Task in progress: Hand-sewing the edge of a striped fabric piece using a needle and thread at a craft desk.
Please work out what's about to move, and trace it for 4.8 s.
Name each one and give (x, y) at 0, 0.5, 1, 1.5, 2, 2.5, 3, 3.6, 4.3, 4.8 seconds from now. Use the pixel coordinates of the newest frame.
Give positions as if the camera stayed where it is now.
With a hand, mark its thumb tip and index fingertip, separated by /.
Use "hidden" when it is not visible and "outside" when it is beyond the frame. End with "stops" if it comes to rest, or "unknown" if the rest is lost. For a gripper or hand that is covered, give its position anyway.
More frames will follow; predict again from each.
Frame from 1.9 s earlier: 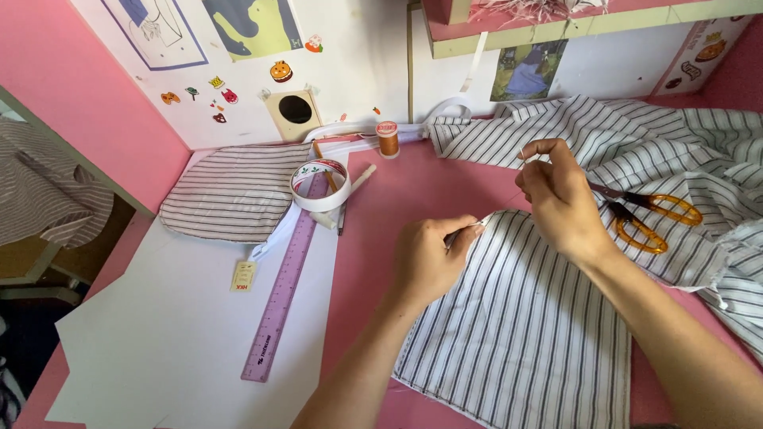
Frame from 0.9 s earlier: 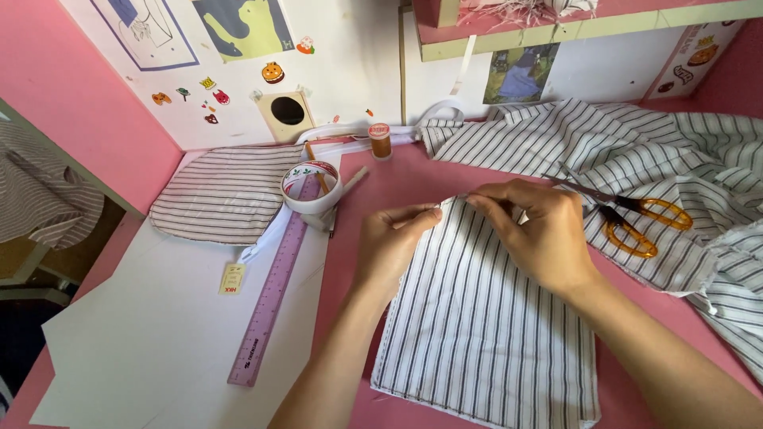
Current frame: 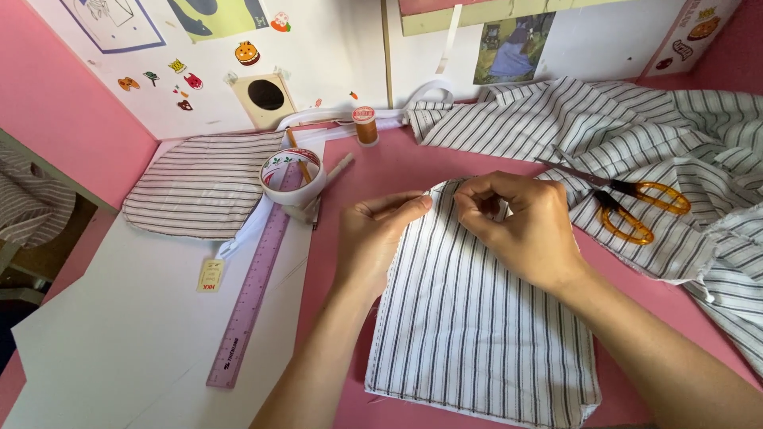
striped fabric piece with rounded end: (482, 304) (484, 304) (499, 302) (459, 259) (463, 261) (460, 263) (460, 264) (470, 274) (484, 334) (478, 312)
sewing needle with thread: (448, 195) (448, 197) (447, 198) (459, 173) (450, 192) (450, 196) (448, 199) (459, 203) (470, 207) hidden
left hand: (436, 199)/(427, 189) (439, 202)/(430, 189) (436, 213)/(441, 201) (412, 198)/(423, 198) (426, 208)/(436, 211) (428, 209)/(435, 210) (427, 210)/(435, 210) (439, 208)/(444, 203) (460, 227)/(464, 214) (436, 211)/(432, 204)
right hand: (465, 202)/(463, 206) (462, 202)/(457, 203) (457, 197)/(449, 193) (475, 164)/(473, 169) (485, 185)/(459, 186) (490, 190)/(457, 186) (481, 192)/(457, 190) (461, 206)/(456, 202) (471, 198)/(461, 199) (478, 169)/(474, 149)

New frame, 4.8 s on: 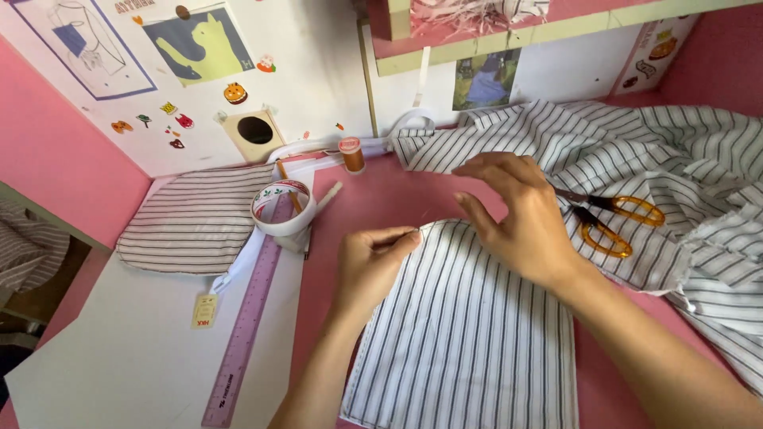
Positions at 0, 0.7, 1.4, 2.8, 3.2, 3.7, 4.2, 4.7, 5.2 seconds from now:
striped fabric piece with rounded end: (467, 334) (481, 324) (482, 321) (473, 315) stops
sewing needle with thread: hidden hidden (455, 186) (414, 225) stops
left hand: (420, 236)/(417, 229) (416, 233)/(416, 230) (420, 228)/(418, 220) (397, 229)/(395, 226) (403, 224)/(403, 220) (403, 224)/(403, 221) (407, 225)/(406, 220) (413, 231)/(404, 216) (411, 234)/(405, 219)
right hand: (456, 195)/(451, 177) (458, 198)/(453, 204) (463, 187)/(454, 178) (423, 226)/(418, 220) (440, 222)/(429, 223) (438, 220)/(426, 216) (441, 229)/(423, 221) stops

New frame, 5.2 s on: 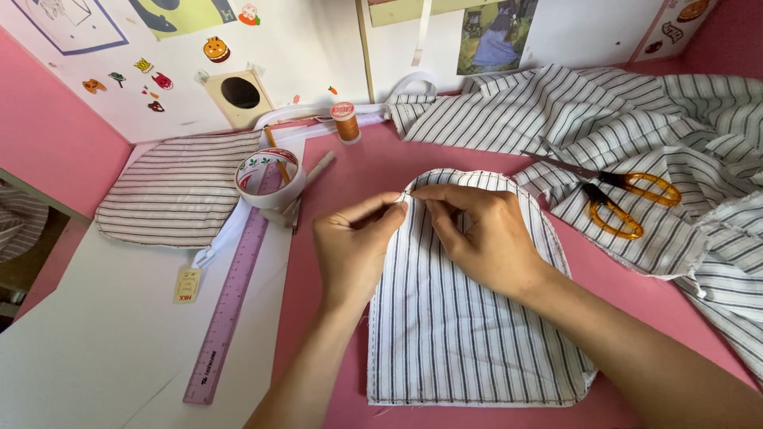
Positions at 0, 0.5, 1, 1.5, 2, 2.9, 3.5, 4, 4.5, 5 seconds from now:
striped fabric piece with rounded end: (473, 293) (470, 289) (459, 284) (473, 332) (468, 338) (468, 334) (470, 334) (459, 322) stops
sewing needle with thread: (409, 197) (413, 192) (431, 197) (447, 202) (480, 178) (465, 178) (440, 174) (425, 204) stops
left hand: (405, 208)/(399, 192) (410, 209)/(423, 199) (388, 203)/(405, 190) (431, 226)/(440, 214) (435, 229)/(432, 214) (425, 229)/(426, 212) (427, 229)/(426, 210) (404, 215)/(396, 189) (404, 214)/(396, 188) (416, 222)/(404, 200)
right hand: (436, 202)/(414, 192) (436, 196)/(447, 174) (451, 175)/(461, 144) (452, 182)/(445, 198) (468, 151)/(460, 166) (466, 197)/(453, 171) (451, 190)/(441, 145) (440, 211)/(428, 202) (444, 216)/(430, 205) (440, 212)/(434, 206)

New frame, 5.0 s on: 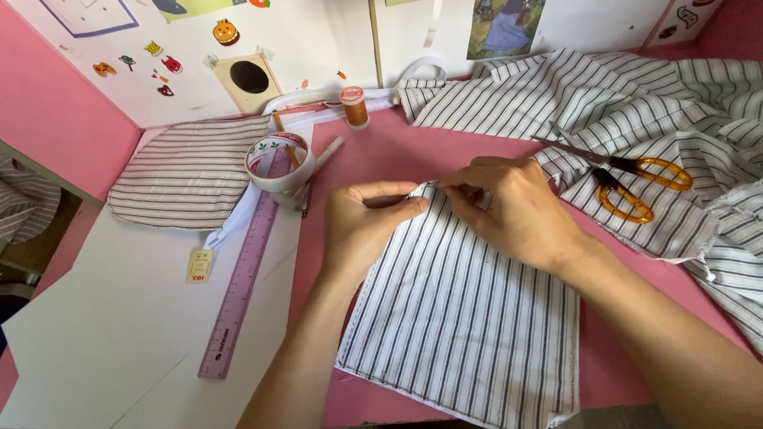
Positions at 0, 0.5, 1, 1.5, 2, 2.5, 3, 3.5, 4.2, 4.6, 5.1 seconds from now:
striped fabric piece with rounded end: (470, 304) (491, 296) (464, 256) (463, 258) (462, 260) (470, 271) (485, 318) (489, 325) (476, 307) (474, 302) (475, 300)
sewing needle with thread: (435, 184) (429, 186) (443, 164) (439, 190) (435, 192) (438, 187) (444, 193) (450, 198) hidden hidden (454, 156)
left hand: (427, 204)/(415, 182) (434, 200)/(430, 188) (409, 186)/(424, 194) (420, 189)/(419, 204) (419, 190)/(421, 203) (424, 196)/(429, 189) (455, 212)/(459, 195) (456, 210)/(458, 201) (439, 193)/(432, 184) (425, 194)/(422, 187) (425, 195)/(420, 191)
right hand: (452, 194)/(445, 188) (446, 185)/(436, 180) (461, 150)/(450, 160) (499, 178)/(441, 176) (491, 180)/(441, 181) (446, 181)/(445, 150) (461, 192)/(446, 173) (449, 197)/(445, 190) (438, 185)/(439, 187) (452, 175)/(445, 182) (450, 156)/(447, 154)

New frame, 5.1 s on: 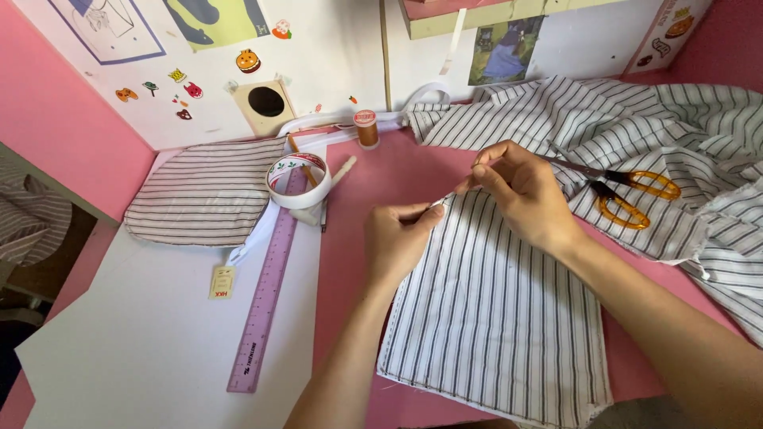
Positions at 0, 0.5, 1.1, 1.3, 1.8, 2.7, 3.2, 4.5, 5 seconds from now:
striped fabric piece with rounded end: (494, 305) (495, 299) (496, 300) (495, 301) (496, 300) (497, 301) (500, 303) (500, 289) (513, 318)
sewing needle with thread: (473, 170) (443, 201) (447, 196) (446, 197) (449, 197) (450, 196) (451, 199) hidden (496, 162)
left hand: (442, 208)/(436, 205) (433, 207)/(428, 200) (433, 207)/(429, 198) (433, 208)/(430, 201) (435, 208)/(432, 200) (435, 208)/(434, 199) (438, 210)/(433, 200) (444, 209)/(461, 202) (467, 221)/(469, 211)
right hand: (470, 170)/(467, 169) (459, 207)/(450, 200) (461, 200)/(454, 194) (462, 200)/(455, 195) (464, 201)/(458, 197) (465, 202)/(457, 196) (463, 203)/(458, 195) (463, 188)/(465, 193) (493, 152)/(491, 161)

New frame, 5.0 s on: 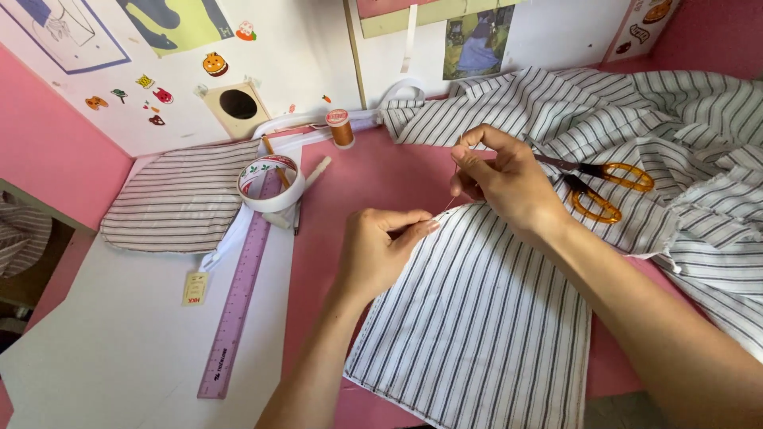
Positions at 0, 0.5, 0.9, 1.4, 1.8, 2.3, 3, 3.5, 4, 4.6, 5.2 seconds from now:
striped fabric piece with rounded end: (479, 319) (465, 313) (457, 310) (458, 307) (459, 307) (459, 308) (480, 292) (457, 273) (444, 255) stops
sewing needle with thread: (458, 161) (441, 175) (419, 196) (423, 192) (423, 194) (421, 194) (420, 196) (410, 192) (409, 187) (418, 195) (417, 198)
left hand: (432, 222)/(434, 211) (419, 217)/(418, 202) (413, 205)/(408, 194) (417, 205)/(410, 194) (415, 206)/(410, 195) (414, 207)/(409, 194) (430, 210)/(420, 191) (391, 204)/(401, 193) (389, 196)/(399, 196) (399, 206)/(407, 204) (402, 205)/(410, 205)
right hand: (455, 151)/(453, 160) (443, 171)/(435, 177) (431, 205)/(427, 201) (437, 201)/(432, 197) (439, 200)/(431, 198) (438, 203)/(427, 199) (430, 198)/(425, 195) (416, 198)/(424, 177) (435, 188)/(417, 186) (453, 178)/(426, 190) (452, 188)/(428, 196)

